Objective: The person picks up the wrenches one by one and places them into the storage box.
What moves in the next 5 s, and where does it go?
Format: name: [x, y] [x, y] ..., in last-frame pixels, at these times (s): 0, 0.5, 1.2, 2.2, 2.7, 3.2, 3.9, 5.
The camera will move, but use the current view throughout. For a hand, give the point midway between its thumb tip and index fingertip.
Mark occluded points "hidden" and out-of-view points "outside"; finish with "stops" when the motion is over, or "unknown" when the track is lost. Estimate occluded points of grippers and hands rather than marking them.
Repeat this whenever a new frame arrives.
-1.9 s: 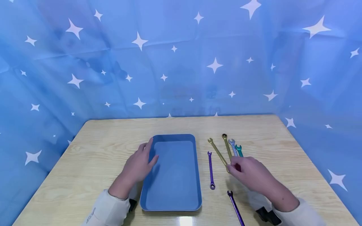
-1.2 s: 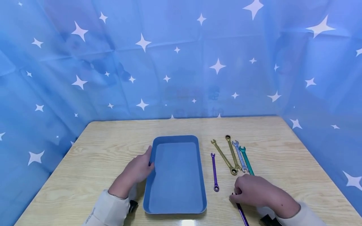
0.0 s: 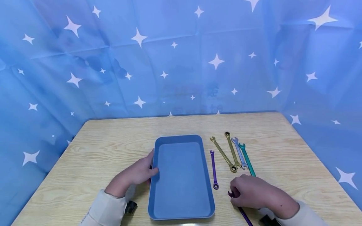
purple wrench: [242, 212] [243, 210] [244, 209] [245, 208] [244, 208] [241, 201] [236, 189] [225, 181]
right hand: [241, 201] [240, 200] [241, 199] [242, 196] [240, 196] [234, 188] [232, 180] [226, 168]

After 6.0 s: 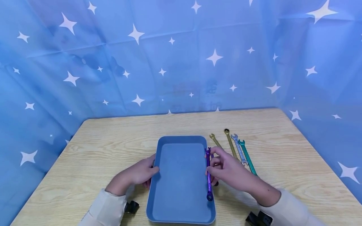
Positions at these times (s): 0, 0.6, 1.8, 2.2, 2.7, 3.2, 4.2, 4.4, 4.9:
purple wrench: [209, 173] [199, 175] [185, 179] stops
right hand: [211, 163] [201, 166] [186, 171] [184, 172] [184, 169] [184, 166] [201, 167] [206, 164] [215, 163]

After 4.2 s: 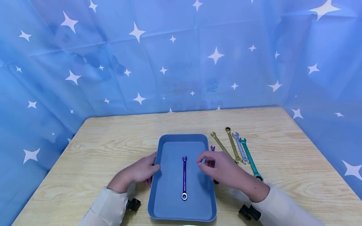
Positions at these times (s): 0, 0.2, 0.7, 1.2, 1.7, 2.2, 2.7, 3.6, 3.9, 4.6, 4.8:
right hand: [202, 166] [207, 163] [216, 161] [220, 163] [221, 168] [221, 171] [221, 171] [225, 173] [225, 173] [228, 174] [229, 173]

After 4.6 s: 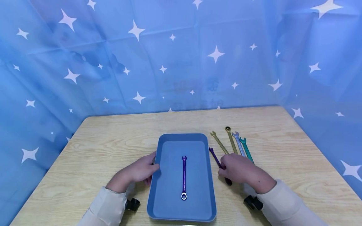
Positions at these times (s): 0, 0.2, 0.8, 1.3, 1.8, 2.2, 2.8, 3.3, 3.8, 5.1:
purple wrench: [220, 166] [220, 166] [221, 165] [221, 165] [222, 166] [220, 161] [214, 154] [210, 156] [207, 161] [206, 167]
right hand: [228, 174] [229, 173] [229, 173] [229, 171] [229, 170] [227, 165] [222, 160] [218, 162] [215, 165] [214, 171]

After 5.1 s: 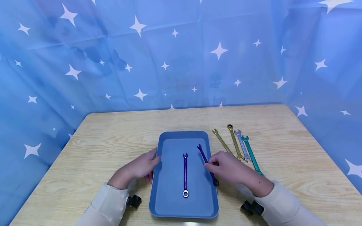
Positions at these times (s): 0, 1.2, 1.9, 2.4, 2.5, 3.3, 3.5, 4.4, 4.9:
purple wrench: [208, 165] [207, 170] [207, 173] stops
right hand: [216, 169] [214, 174] stops

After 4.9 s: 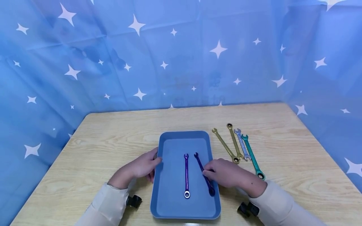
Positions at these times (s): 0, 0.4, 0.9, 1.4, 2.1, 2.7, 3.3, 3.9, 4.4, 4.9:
right hand: [212, 175] [212, 175] [212, 176] [212, 176] [212, 176] [212, 166] [222, 152] [228, 152] [231, 152] [232, 155]

